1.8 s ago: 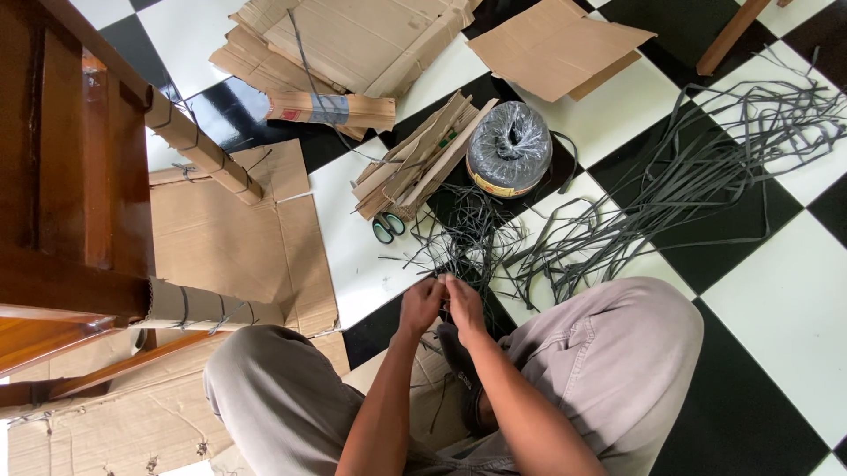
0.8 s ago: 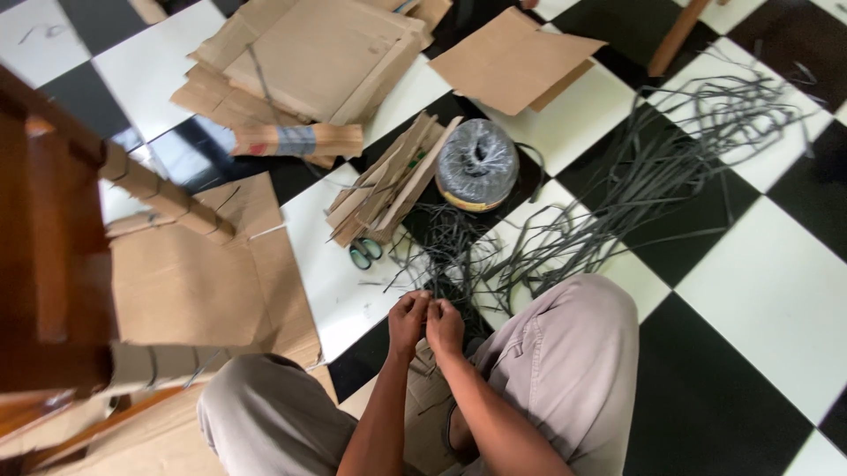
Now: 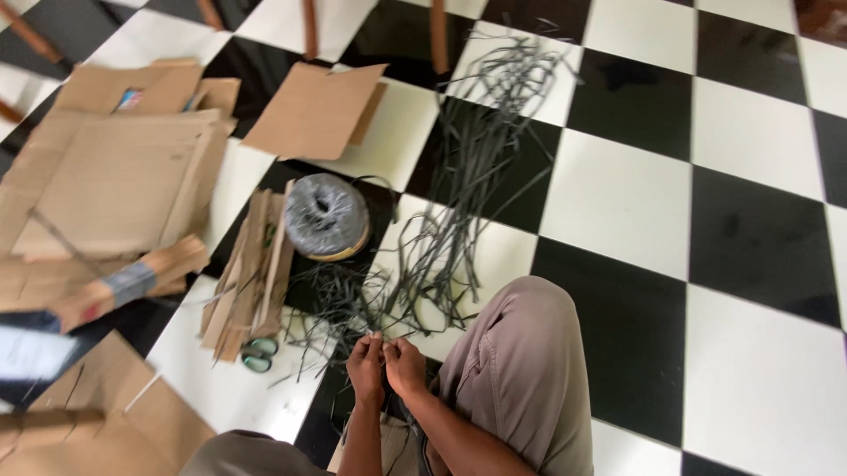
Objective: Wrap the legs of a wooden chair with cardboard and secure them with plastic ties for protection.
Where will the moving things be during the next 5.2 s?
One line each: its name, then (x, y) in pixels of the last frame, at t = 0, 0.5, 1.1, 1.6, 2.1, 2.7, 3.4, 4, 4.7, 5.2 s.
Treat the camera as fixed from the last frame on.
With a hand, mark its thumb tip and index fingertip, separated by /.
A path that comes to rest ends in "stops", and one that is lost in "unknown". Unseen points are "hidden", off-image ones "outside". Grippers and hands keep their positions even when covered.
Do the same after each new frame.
black plastic tie strip: (384, 341) (399, 327) (411, 329) (394, 340) (341, 396) (295, 469) outside outside outside outside
left hand: (376, 337)/(381, 343) (392, 321)/(396, 329) (406, 324)/(413, 322) (388, 333)/(396, 335) (321, 388)/(327, 391) (283, 468)/(293, 469) outside outside outside outside
right hand: (399, 333)/(400, 337) (416, 320)/(417, 325) (423, 326)/(424, 332) (401, 342)/(403, 349) (351, 402)/(357, 408) (325, 467)/(327, 473) outside (270, 454)/(278, 453) (186, 473)/(193, 475) (202, 464)/(196, 460)

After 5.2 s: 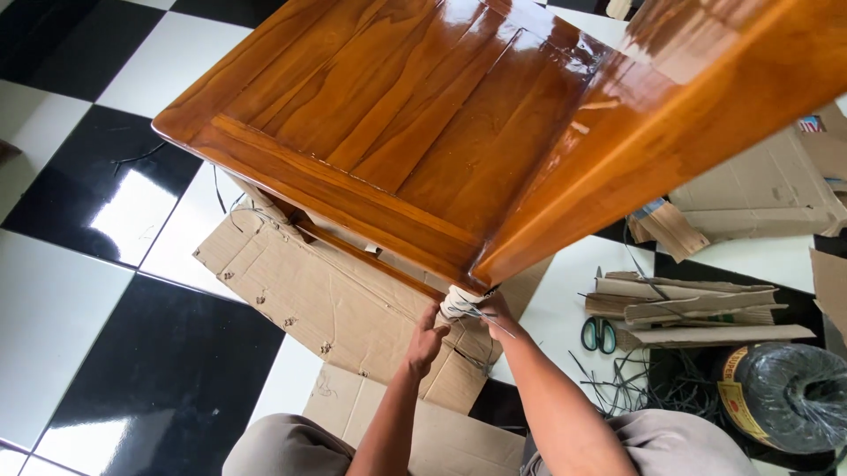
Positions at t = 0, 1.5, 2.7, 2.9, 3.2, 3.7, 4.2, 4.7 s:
black plastic tie strip: (461, 319) (441, 323) (448, 344) (448, 345) (449, 343) (446, 341) (443, 337) (443, 334)
left hand: (450, 330)/(443, 296) (429, 333)/(429, 317) (450, 345)/(450, 347) (447, 347)/(447, 349) (451, 354)/(449, 352) (444, 359)/(443, 347) (442, 345)/(440, 345) (444, 340)/(445, 337)
right hand: (471, 303)/(470, 295) (455, 326)/(465, 296) (456, 371)/(454, 373) (459, 372)/(453, 373) (454, 345)/(452, 340) (451, 343)/(447, 340) (448, 346)/(442, 346) (446, 339)/(442, 342)

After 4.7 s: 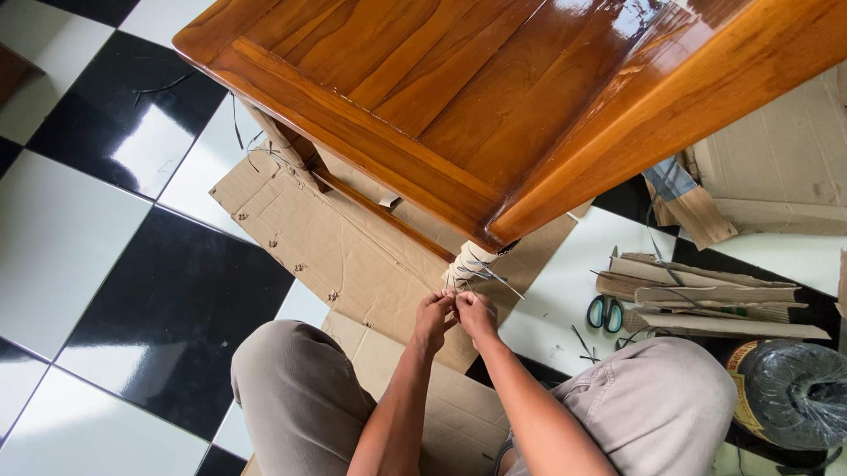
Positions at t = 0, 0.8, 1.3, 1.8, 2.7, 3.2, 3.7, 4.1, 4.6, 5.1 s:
left hand: (454, 297)/(455, 295) (448, 302)/(446, 298) (442, 292)/(440, 292) (436, 285)/(434, 289) (464, 300)/(463, 300) (459, 300)/(460, 300) (455, 300)/(456, 298) (450, 289)/(453, 289) (455, 291)/(457, 295) (456, 293)/(457, 296)
right hand: (455, 297)/(451, 301) (463, 301)/(462, 297) (484, 291)/(480, 293) (484, 286)/(479, 288) (463, 290)/(460, 299) (466, 289)/(466, 291) (467, 297)/(459, 292) (464, 296)/(460, 293) (463, 295)/(466, 292) (465, 300)/(459, 294)

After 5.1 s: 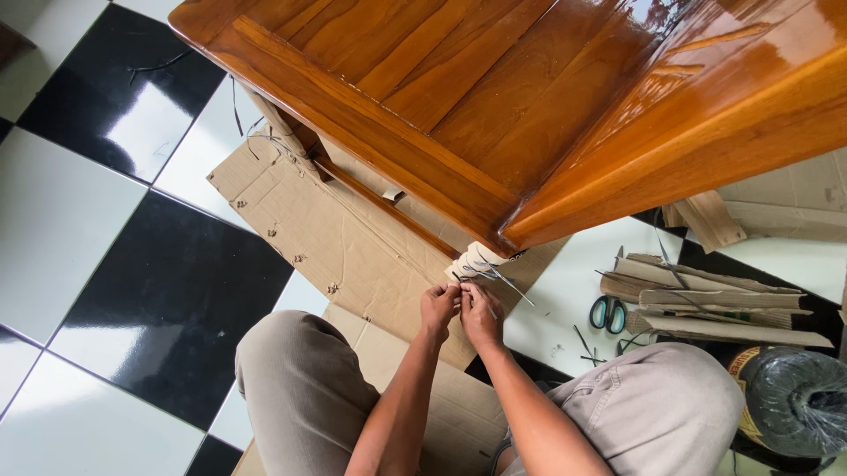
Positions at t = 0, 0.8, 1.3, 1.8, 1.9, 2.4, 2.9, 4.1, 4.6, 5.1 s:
varnished wooden chair: (443, 79) (443, 79) (443, 79) (443, 79) (443, 79) (443, 79) (443, 79) (441, 58) (447, 52) (439, 20)
left hand: (458, 286)/(459, 289) (450, 284)/(454, 287) (444, 275)/(448, 277) (444, 270)/(447, 271) (442, 271)/(444, 268) (427, 242)/(428, 236) (387, 193)/(388, 183) (296, 103)/(309, 116) (305, 75)/(320, 90) (349, 85)/(351, 94)
right hand: (467, 294)/(461, 287) (468, 292)/(462, 286) (475, 290)/(475, 293) (479, 297)/(478, 297) (479, 297)/(478, 298) (498, 257)/(498, 252) (569, 207)/(587, 158) (486, 203)/(530, 158) (494, 188)/(528, 149) (551, 118)/(588, 88)

